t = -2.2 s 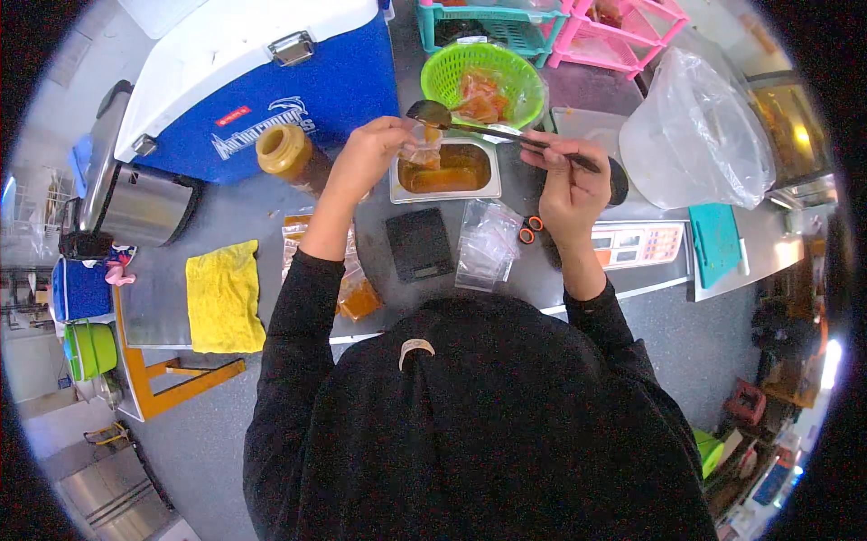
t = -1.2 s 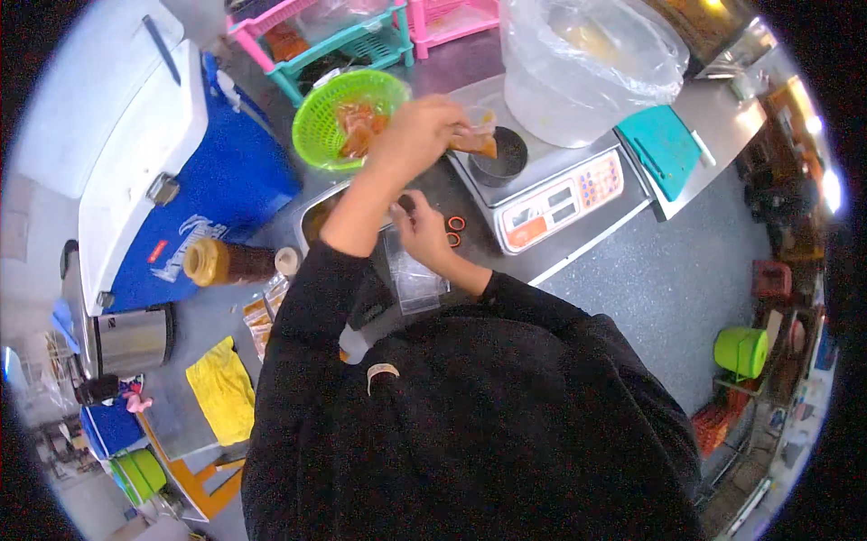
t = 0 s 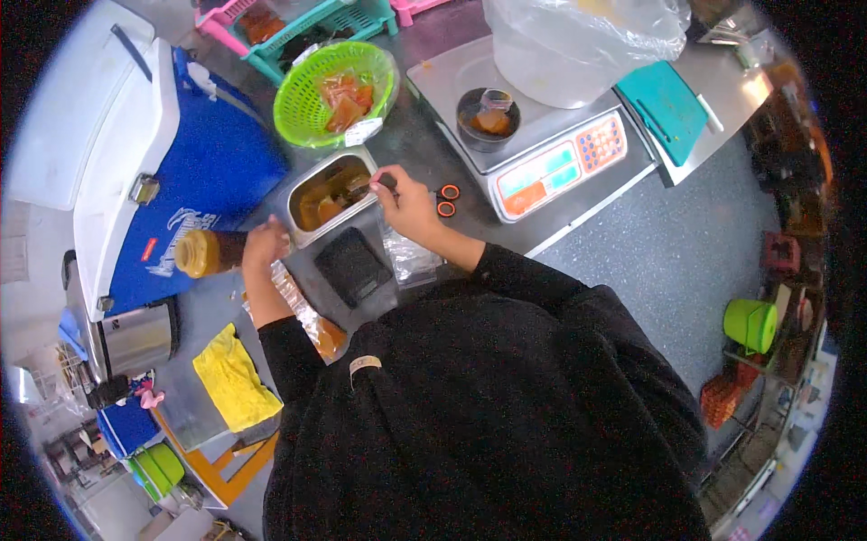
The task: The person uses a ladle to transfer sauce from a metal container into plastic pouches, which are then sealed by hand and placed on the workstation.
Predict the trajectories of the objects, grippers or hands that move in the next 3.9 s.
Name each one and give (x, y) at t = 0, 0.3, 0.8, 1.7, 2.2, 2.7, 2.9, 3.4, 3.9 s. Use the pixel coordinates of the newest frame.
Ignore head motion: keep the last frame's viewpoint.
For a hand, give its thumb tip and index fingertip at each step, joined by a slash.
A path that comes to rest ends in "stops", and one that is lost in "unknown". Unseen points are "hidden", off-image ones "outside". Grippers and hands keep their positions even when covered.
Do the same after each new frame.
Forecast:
black ladle: (368, 184) (356, 199) (369, 193) (380, 166) (423, 156) (567, 97) (573, 99) (571, 99) (544, 100)
metal sauce container: (332, 195) (338, 191) (352, 197) (347, 191) stops
left hand: (274, 211)/(278, 217) (291, 207)/(294, 207) (318, 210)/(317, 208) (309, 205)/(310, 204) stops
right hand: (379, 182)/(381, 173) (383, 188)/(378, 181) (401, 175)/(402, 168) (430, 142)/(434, 136) (484, 135)/(487, 131) (633, 115)/(633, 114) (634, 116)/(635, 115) (626, 110)/(631, 108) (615, 114)/(613, 112)

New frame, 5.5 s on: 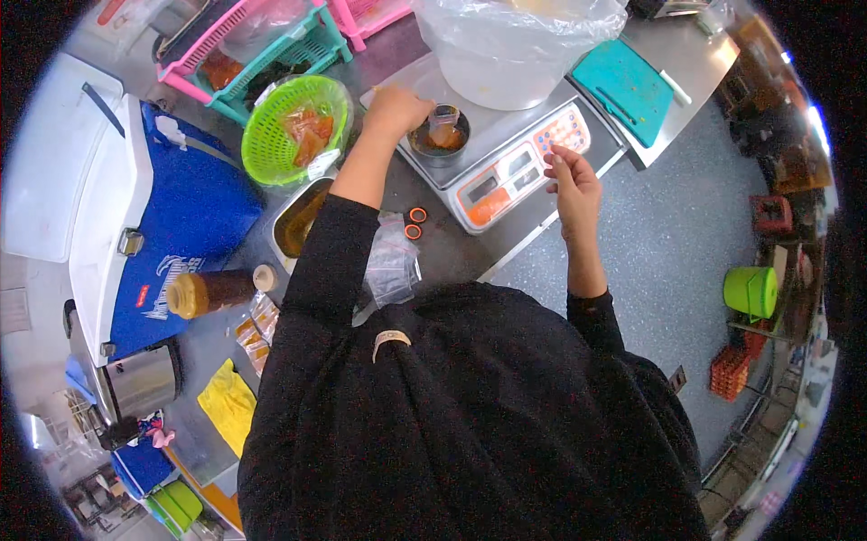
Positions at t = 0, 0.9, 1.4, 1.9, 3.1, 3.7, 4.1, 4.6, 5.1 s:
black ladle: hidden (324, 219) (337, 212) (320, 205) (289, 189) hidden hidden hidden hidden
clear plastic pouch with sauce: (443, 127) (434, 131) (270, 225) (257, 259) (273, 232) (279, 233) (291, 236) (291, 244) (294, 248)
left hand: (430, 102)/(410, 104) (411, 112)/(402, 117) (253, 222)/(251, 225) (241, 254)/(239, 256) (252, 229)/(252, 231) (260, 230)/(260, 234) (274, 234)/(272, 238) (268, 244)/(277, 241) (282, 254)/(284, 236)

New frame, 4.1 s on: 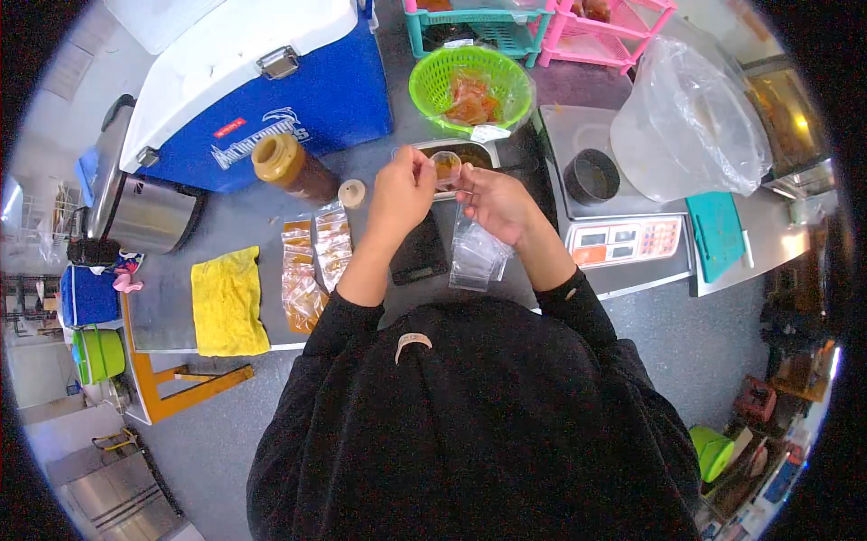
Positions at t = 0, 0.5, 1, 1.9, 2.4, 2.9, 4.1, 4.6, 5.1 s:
left hand: (427, 160)/(421, 162) (420, 164)/(429, 168) (431, 181)/(434, 168) (443, 183)/(432, 156) (437, 172)/(420, 144) (452, 181)/(453, 165) (439, 159)/(446, 155) stops
right hand: (466, 160)/(455, 168) (465, 164)/(457, 170) (464, 170)/(455, 174) (466, 162)/(479, 161) (448, 164)/(452, 141) (446, 154)/(450, 144) (474, 164)/(460, 138) (475, 158)/(460, 143) (478, 158)/(457, 144)

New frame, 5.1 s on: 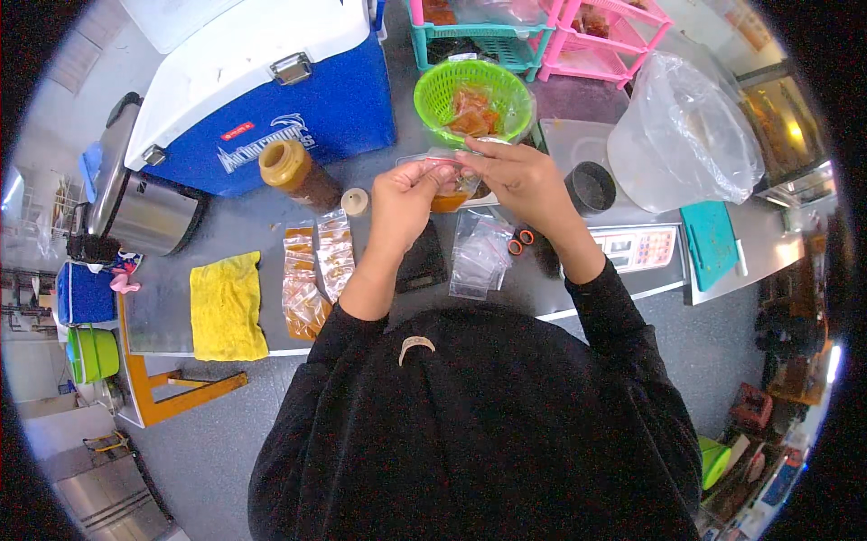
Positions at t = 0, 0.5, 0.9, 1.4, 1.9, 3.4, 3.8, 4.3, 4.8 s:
clear plastic pouch with sauce: (452, 184) (451, 185) (456, 194) (439, 180) (392, 213) (356, 309) stops
left hand: (445, 165)/(450, 161) (445, 168)/(450, 166) (450, 177)/(458, 175) (412, 147)/(420, 147) (367, 197)/(372, 192) (319, 295)/(306, 285) (249, 323)/(241, 320) (258, 323)/(251, 320) (331, 264)/(325, 251)
right hand: (483, 168)/(464, 154) (482, 198)/(479, 177) (499, 199)/(499, 183) (468, 155)/(488, 127) (416, 189)/(440, 158) (384, 527)/(301, 519) (217, 354)/(194, 324) (250, 316)/(252, 313) (479, 241)/(478, 229)

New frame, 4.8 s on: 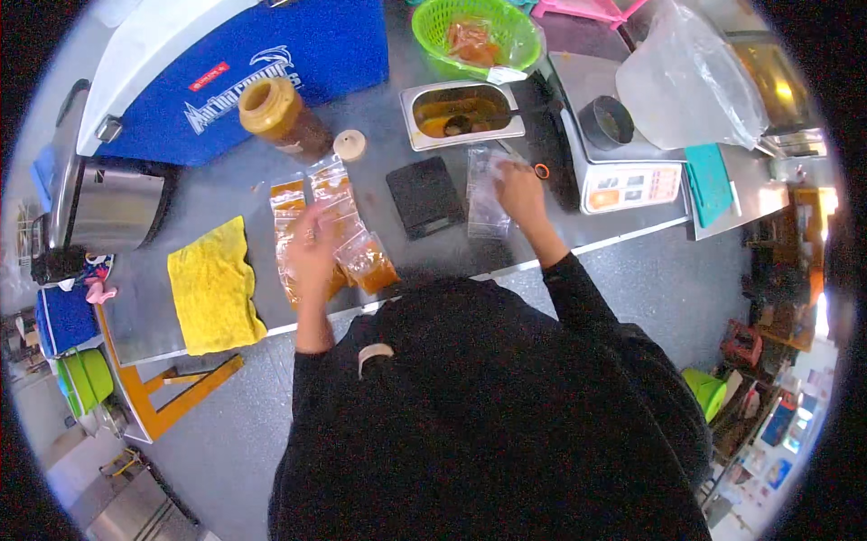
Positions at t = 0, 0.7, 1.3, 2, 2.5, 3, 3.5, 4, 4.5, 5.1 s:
empty clear plastic pouch: (493, 180) (512, 171) (486, 142) (523, 152) (502, 145) (491, 146) (503, 159) (493, 160) (494, 180) (484, 165)
left hand: (334, 216)/(325, 202) (509, 155)/(507, 157) (479, 134)/(460, 131) (515, 155)/(508, 158) (508, 162)/(498, 167) (494, 163)/(488, 176) (497, 167)/(489, 155) (484, 146)/(479, 144) (486, 165)/(488, 170) (484, 174)/(478, 149)
right hand: (494, 179)/(493, 166) (523, 173)/(535, 152) (510, 167)/(511, 142) (520, 164)/(546, 153) (514, 167)/(530, 157) (520, 173)/(515, 161) (516, 175)/(515, 167) (513, 159)/(513, 155) (508, 169)/(503, 176) (500, 162)/(508, 153)

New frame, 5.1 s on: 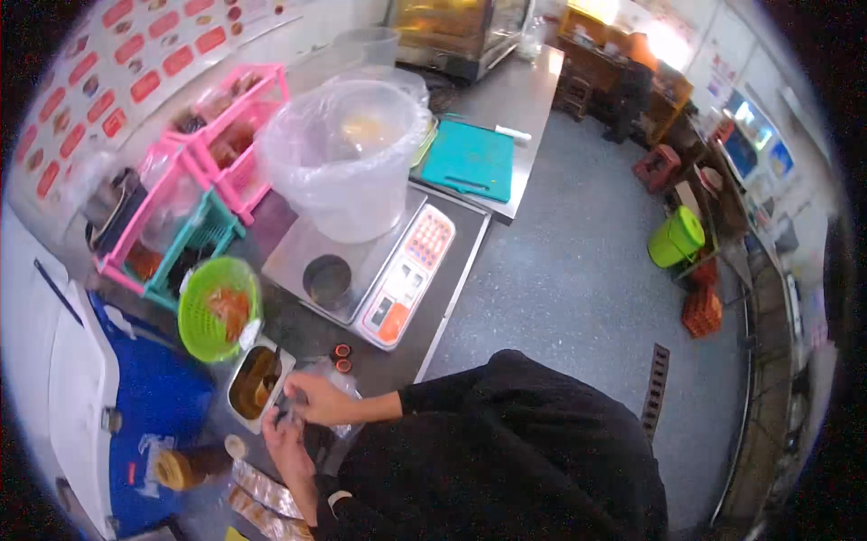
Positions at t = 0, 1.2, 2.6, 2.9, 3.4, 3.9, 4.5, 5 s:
black ladle: (270, 368) (281, 352) (271, 380) (288, 367) (304, 354) (285, 363) (277, 353) (278, 336)
empty clear plastic pouch: (289, 411) (222, 423) (226, 387) (229, 387) (233, 380) (227, 402) (218, 412) (206, 412)
left hand: (294, 416)/(279, 401) (221, 415)/(229, 416) (241, 395)/(239, 393) (243, 394)/(240, 391) (249, 388)/(243, 386) (233, 398)/(236, 398) (202, 417)/(204, 413) (205, 415)/(204, 411)
right hand: (294, 400)/(291, 391) (281, 340)/(290, 323) (304, 364)/(288, 368) (309, 355)/(297, 359) (317, 327)/(319, 325) (300, 332)/(303, 336) (293, 319)/(293, 322) (296, 303)/(296, 305)

